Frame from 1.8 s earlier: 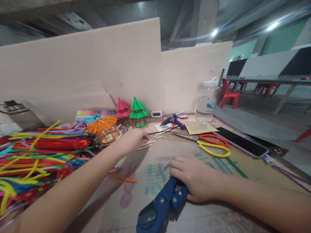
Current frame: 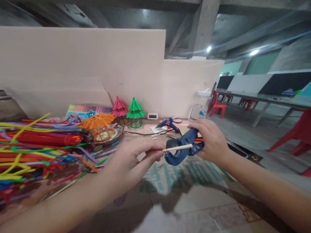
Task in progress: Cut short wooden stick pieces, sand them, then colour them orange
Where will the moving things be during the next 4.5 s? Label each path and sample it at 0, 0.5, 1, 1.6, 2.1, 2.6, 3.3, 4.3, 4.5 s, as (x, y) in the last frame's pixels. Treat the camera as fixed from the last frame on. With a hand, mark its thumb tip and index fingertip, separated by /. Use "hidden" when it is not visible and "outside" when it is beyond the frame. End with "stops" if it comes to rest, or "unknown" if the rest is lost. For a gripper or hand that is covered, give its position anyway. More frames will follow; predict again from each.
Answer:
blue pipe cutter: (185, 146) (191, 156) (196, 164) (196, 163) (196, 164) (197, 172) stops
wooden stick: (178, 148) (189, 178) (193, 193) (192, 192) (192, 196) (196, 209) (195, 211) stops
left hand: (163, 152)/(168, 158) (160, 164)/(160, 181) (169, 173)/(174, 185) (170, 172)/(174, 186) (169, 173)/(174, 185) (172, 179)/(180, 188) (169, 173)/(183, 186) (170, 174)/(182, 189) (170, 174)/(182, 189)
right hand: (192, 140)/(186, 127) (196, 137)/(194, 128) (194, 141)/(199, 136) (193, 141)/(200, 135) (195, 141)/(202, 137) (198, 142)/(204, 141) (197, 140)/(203, 140) (196, 145)/(201, 140) (194, 145)/(202, 140)

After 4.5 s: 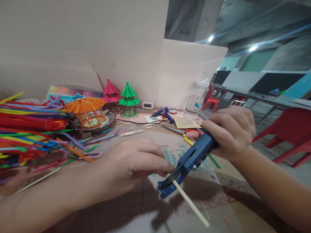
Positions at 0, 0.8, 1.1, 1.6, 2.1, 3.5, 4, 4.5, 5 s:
blue pipe cutter: (191, 162) (189, 160) (174, 153) (164, 144) (163, 143) (152, 184) (152, 185) (150, 183) (171, 134)
wooden stick: (188, 199) (188, 193) (171, 149) (154, 130) (154, 131) hidden hidden hidden hidden
wooden stick: (134, 133) (134, 133) (134, 133) (134, 133) (134, 133) (134, 133) (136, 133) (138, 133) (156, 107)
left hand: (163, 163)/(175, 177) (164, 170)/(167, 178) (156, 166)/(173, 124) (153, 147)/(162, 127) (152, 147)/(162, 128) (181, 115)/(191, 91) (142, 127)/(144, 128) (134, 136)/(132, 133) (145, 122)/(149, 119)
right hand: (189, 134)/(197, 130) (189, 133)/(196, 131) (180, 147)/(179, 146) (163, 156)/(166, 155) (163, 155)/(168, 152) (163, 175)/(158, 166) (163, 175)/(159, 168) (163, 173)/(158, 167) (166, 141)/(167, 132)

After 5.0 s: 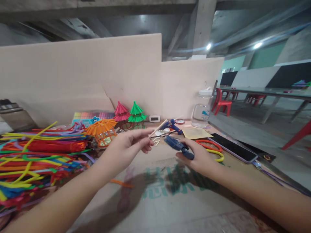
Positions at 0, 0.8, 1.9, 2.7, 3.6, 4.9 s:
blue pipe cutter: (180, 147) (188, 152) (181, 155) (186, 161) (198, 170) (198, 173)
wooden stick: (158, 128) (182, 166) (175, 151) (189, 186) (196, 214) (196, 224)
left hand: (151, 139)/(155, 135) (161, 163)/(165, 176) (165, 163)/(166, 173) (165, 165)/(164, 178) (169, 175)/(175, 189) (167, 178)/(178, 193)
right hand: (176, 154)/(176, 145) (196, 140)/(191, 132) (183, 158)/(179, 152) (194, 149)/(188, 138) (203, 143)/(201, 141) (201, 142)/(204, 141)

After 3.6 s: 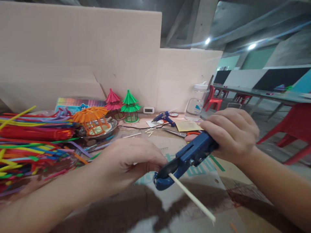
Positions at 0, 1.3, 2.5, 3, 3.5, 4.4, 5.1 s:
blue pipe cutter: (189, 157) (189, 161) (191, 162) (185, 158) (169, 150) (167, 148) (157, 187)
wooden stick: (189, 194) (187, 203) (189, 204) (185, 181) (160, 136) (160, 132) hidden
left hand: (162, 161)/(167, 175) (160, 165)/(169, 177) (164, 166)/(169, 180) (160, 164)/(166, 158) (157, 160)/(167, 126) (156, 157)/(165, 137) (133, 154)/(143, 147)
right hand: (196, 133)/(194, 131) (194, 131)/(196, 131) (195, 140)/(199, 136) (193, 135)/(193, 135) (172, 158)/(178, 156) (168, 156)/(177, 157) (170, 174)/(167, 169)

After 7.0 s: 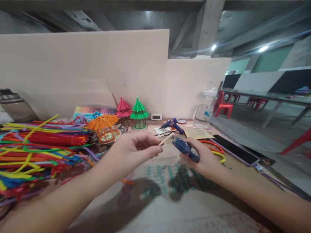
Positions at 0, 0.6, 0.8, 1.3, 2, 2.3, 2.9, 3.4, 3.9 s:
blue pipe cutter: (186, 149) (190, 152) (189, 161) (201, 169) (201, 171) (202, 173) (202, 173) (192, 172) (184, 166)
short wooden stick: (166, 140) (180, 158) (184, 176) (193, 190) (191, 193) (193, 197) (191, 195) (183, 184) (175, 164)
left hand: (163, 149)/(162, 149) (167, 162)/(173, 167) (170, 170)/(173, 181) (173, 177)/(177, 189) (175, 180)/(177, 190) (174, 182)/(181, 193) (175, 180)/(177, 191) (167, 181)/(187, 151) (170, 186)/(186, 168)
right hand: (181, 154)/(180, 145) (196, 149)/(189, 134) (196, 148)/(190, 135) (202, 143)/(204, 140) (199, 145)/(205, 140) (198, 147)/(205, 140) (199, 146)/(210, 145) (199, 151)/(199, 151) (194, 167)/(190, 164)

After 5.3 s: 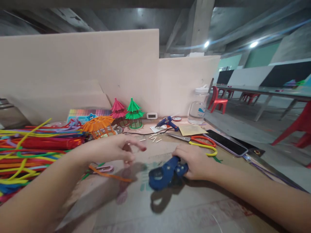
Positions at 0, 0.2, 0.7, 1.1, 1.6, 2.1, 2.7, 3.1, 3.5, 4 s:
blue pipe cutter: (170, 171) (163, 191) (164, 190) (164, 188) (164, 183) (165, 183) (181, 140) (181, 144) (188, 148) (189, 147)
wooden stick: (141, 140) hidden hidden hidden (143, 147) (145, 146) (159, 129) (169, 141) (180, 156) (190, 166)
left hand: (132, 158)/(143, 150) (157, 139)/(167, 124) (158, 138)/(167, 130) unknown
right hand: (179, 168)/(173, 161) (175, 180)/(169, 174) (175, 180)/(169, 174) (175, 180)/(168, 173) (175, 177)/(166, 168) (176, 178)/(165, 168) (178, 145)/(176, 134) (189, 146)/(179, 130) (192, 139)/(187, 133) (191, 135)/(187, 126)

